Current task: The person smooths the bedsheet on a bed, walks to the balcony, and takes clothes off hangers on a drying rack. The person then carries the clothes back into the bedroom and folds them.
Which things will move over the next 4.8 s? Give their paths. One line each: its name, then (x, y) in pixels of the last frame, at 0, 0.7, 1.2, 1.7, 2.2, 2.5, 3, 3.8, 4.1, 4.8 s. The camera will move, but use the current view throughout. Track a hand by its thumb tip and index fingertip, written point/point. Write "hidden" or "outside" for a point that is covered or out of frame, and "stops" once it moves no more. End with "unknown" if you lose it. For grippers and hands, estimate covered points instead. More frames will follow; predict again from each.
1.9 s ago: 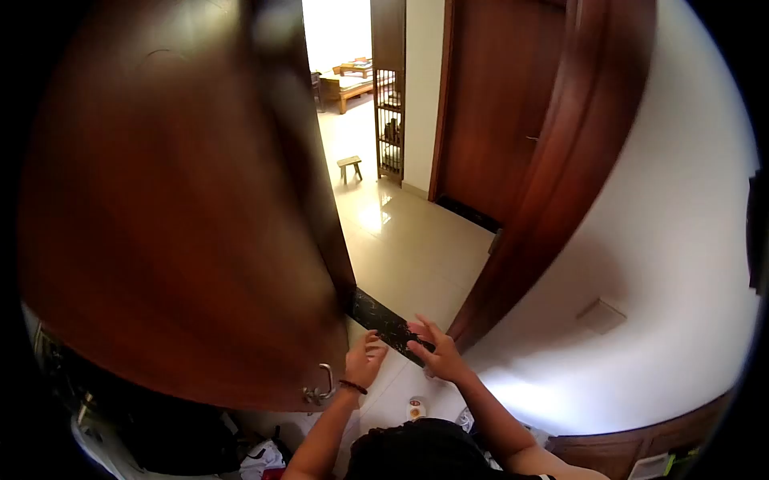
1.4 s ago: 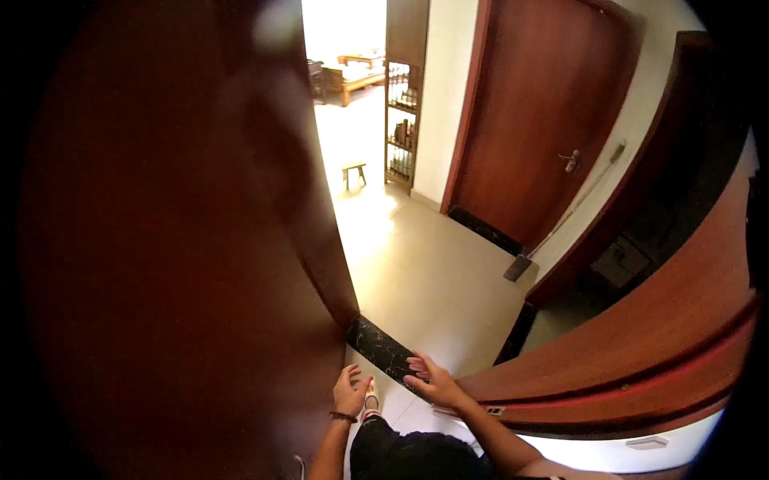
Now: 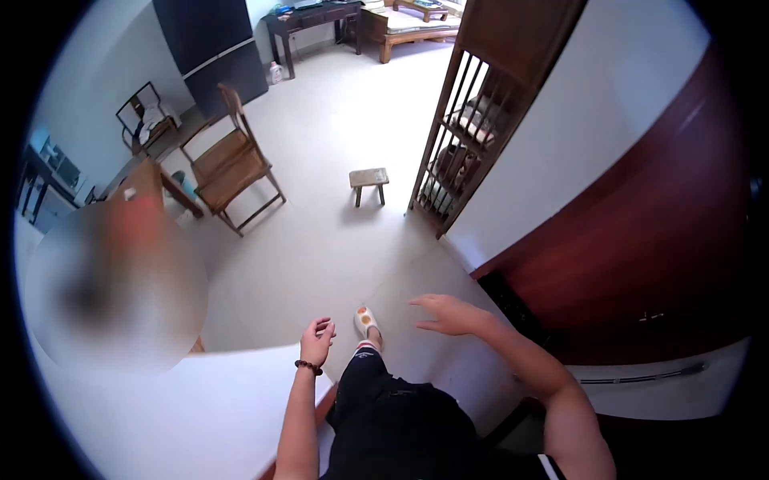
sliding glass door with yellow sticker: hidden (551, 28) (551, 28) (551, 28) (551, 28) (551, 28) (551, 28) (551, 28) (557, 21) (547, 11)
left hand: (332, 324)/(329, 319) (301, 125)/(301, 127) (314, 56)/(314, 58) (378, 21)/(378, 24) (405, 15)/(403, 17) (446, 11)/(446, 12) (475, 14)/(475, 16) (516, 4)/(515, 4) (526, 3)/outside outside
right hand: (419, 325)/(414, 302) (363, 138)/(367, 142) (360, 37)/(363, 39) (408, 101)/(408, 107) (446, 12)/(446, 14) (462, 49)/(462, 51) (490, 50)/(489, 52) (526, 3)/(528, 4) (528, 0)/(530, 0) outside

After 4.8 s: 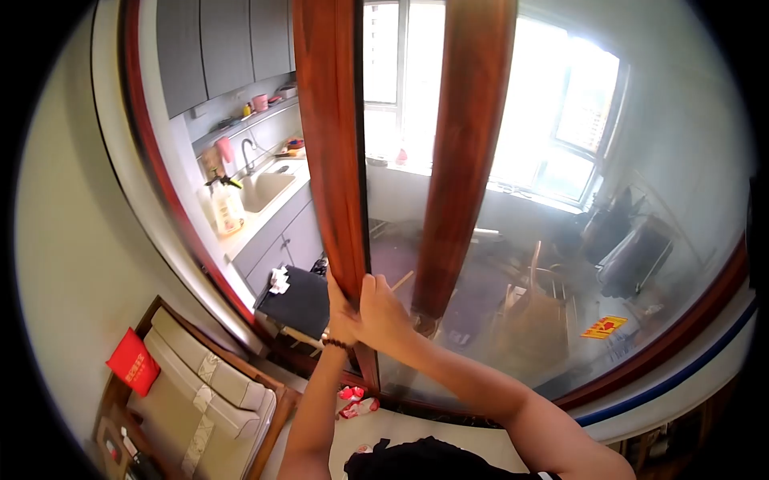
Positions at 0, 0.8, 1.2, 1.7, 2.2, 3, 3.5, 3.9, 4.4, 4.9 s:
sliding glass door with yellow sticker: (541, 264) (486, 276) (437, 244) (376, 255) (337, 254) (337, 254) (337, 254) (330, 251) (301, 232) (317, 220)
plain sliding glass door with wooden frame: (577, 240) (577, 240) (577, 240) (626, 282) (585, 268) (549, 267) (454, 263) (394, 251) (351, 230) (350, 212)
left hand: (374, 299)/(332, 263) (473, 363)/(451, 328) (560, 360)/(541, 339) (535, 339)/(511, 333) (587, 352)/(584, 327) (549, 332)/(542, 317) (538, 333)/(513, 314) (505, 326)/(491, 310) (478, 315)/(459, 302) (493, 308)/(460, 301)
right hand: (344, 314)/(366, 289) (590, 336)/(607, 322) (630, 309)/(660, 298) (620, 312)/(656, 299) (601, 347)/(618, 311) (610, 300)/(604, 295) (546, 301)/(543, 290) (504, 308)/(512, 285) (462, 306)/(474, 278) (460, 304)/(464, 275)

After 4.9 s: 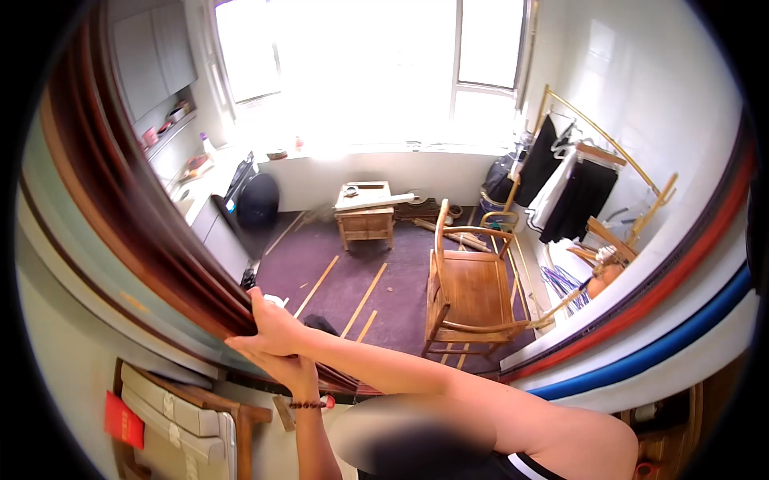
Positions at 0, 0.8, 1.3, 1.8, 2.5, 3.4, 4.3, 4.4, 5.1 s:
sliding glass door with yellow sticker: (120, 282) (266, 311) hidden hidden hidden hidden hidden hidden hidden
plain sliding glass door with wooden frame: (144, 264) (410, 147) stops
black garment: (537, 162) (537, 162) (537, 162) (537, 162) (537, 162) (549, 151) (540, 166) (537, 167) (518, 156)
metal clip hanger: hidden (560, 114) (560, 114) (560, 114) (560, 114) (559, 112) (571, 135) (572, 135) (554, 141)
left hand: (297, 333)/(237, 336) (419, 282)/(422, 285) (409, 208)/(412, 215) (423, 161)/(424, 163) (490, 125)/(491, 126) (556, 120)/(555, 121) (551, 134)/(550, 136) (549, 134)/(547, 137) (534, 124)/(530, 126)
right hand: (236, 339)/(253, 300) (445, 303)/(460, 292) (457, 229)/(468, 225) (449, 166)/(462, 169) (528, 101)/(533, 110) (553, 109)/(553, 112) (553, 123)/(556, 128) (554, 124)/(556, 129) (553, 136)/(552, 138)

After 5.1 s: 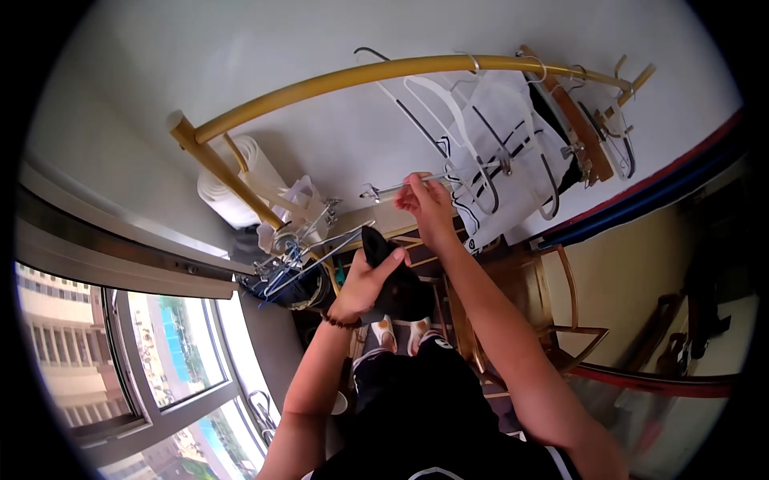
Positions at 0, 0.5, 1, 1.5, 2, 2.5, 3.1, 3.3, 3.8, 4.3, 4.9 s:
black garment: (399, 286) (390, 329) (339, 352) (321, 335) (322, 346) (323, 354) (375, 312) (420, 303) (477, 316) (468, 322) (570, 322)
metal clip hanger: (427, 182) (450, 253) (353, 320) (312, 273) (288, 268) (289, 268) (299, 263) (299, 263) hidden hidden hidden
left hand: (402, 251)/(404, 264) (386, 323)/(392, 328) (312, 341)/(316, 332) (296, 338)/(281, 322) (291, 339)/(286, 333) (294, 356)/(291, 350) (265, 325)/(286, 320) (316, 323)/(313, 313) (594, 367)/(587, 350) (348, 359)/(344, 340) (651, 360)/(652, 340)
right hand: (418, 180)/(409, 182) (423, 268)/(411, 272) (343, 352)/(347, 357) (338, 302)/(340, 298) (305, 273)/(320, 281) (300, 273)/(309, 262) (491, 288)/(484, 289) (531, 298)/(522, 290) (533, 370)/(528, 348) (585, 371)/(592, 354) (631, 346)/(634, 290)

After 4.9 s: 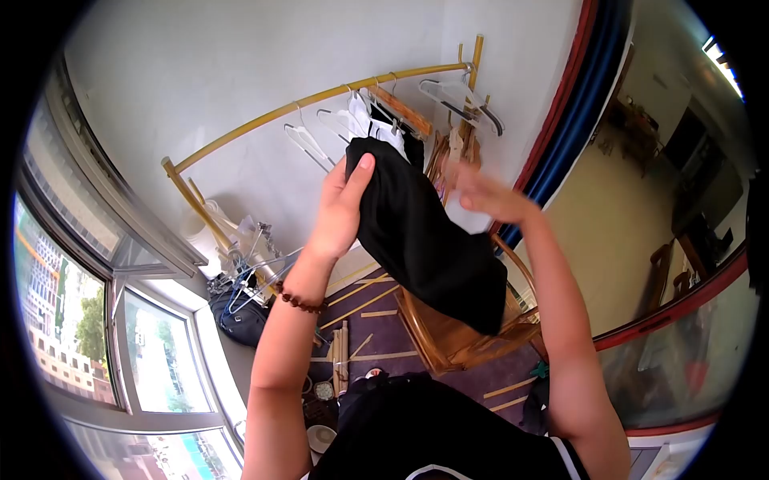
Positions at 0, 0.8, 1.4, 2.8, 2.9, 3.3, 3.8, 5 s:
black garment: (421, 234) (315, 181) (296, 236) (333, 292) (336, 288) (343, 261) (310, 245) (287, 268)
left hand: (363, 155)/(384, 154) (285, 129)/(301, 112) (239, 193)/(251, 174) (328, 275)/(331, 251) (330, 273)/(335, 263) (290, 243)/(285, 240) (278, 222)/(268, 207) (260, 222)/(252, 230)
right hand: (451, 206)/(441, 170) (353, 233)/(356, 227) (366, 239)/(366, 230) (368, 235)/(353, 226) (373, 234)/(358, 225) (405, 218)/(395, 210) (393, 182)/(392, 154) (356, 339)/(349, 313)

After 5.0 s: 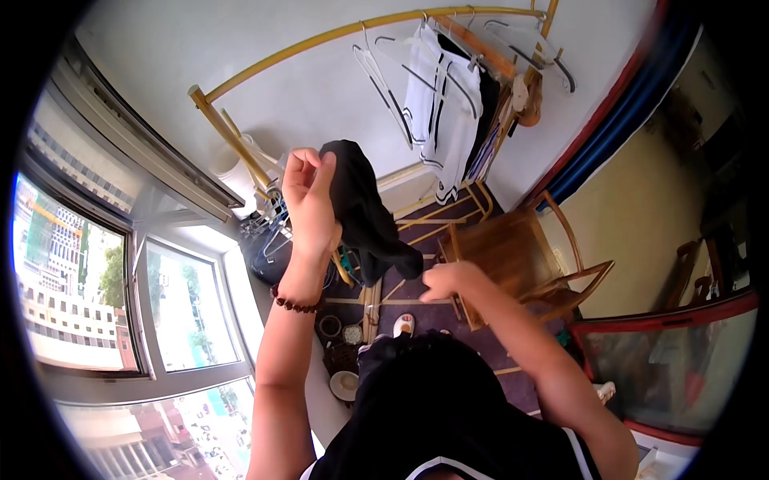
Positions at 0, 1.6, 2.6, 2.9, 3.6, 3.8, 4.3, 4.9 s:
black garment: (363, 216) (410, 248) (382, 227) (384, 249) (407, 230) (401, 246) (390, 198) (446, 145)
left hand: (329, 156)/(318, 166) (348, 233)/(348, 226) (288, 175)/(348, 140) (416, 227)/(451, 233) (424, 208)/(452, 212) (438, 218)/(471, 212) (433, 144)/(451, 151) (492, 94)/(473, 82)
right hand: (415, 294)/(408, 263) (491, 191)/(483, 193) (506, 24)/(438, 18) (444, 115)/(432, 124) (450, 306)/(451, 298) (431, 309)/(434, 302) (498, 126)/(499, 124) (470, 52)/(488, 59)

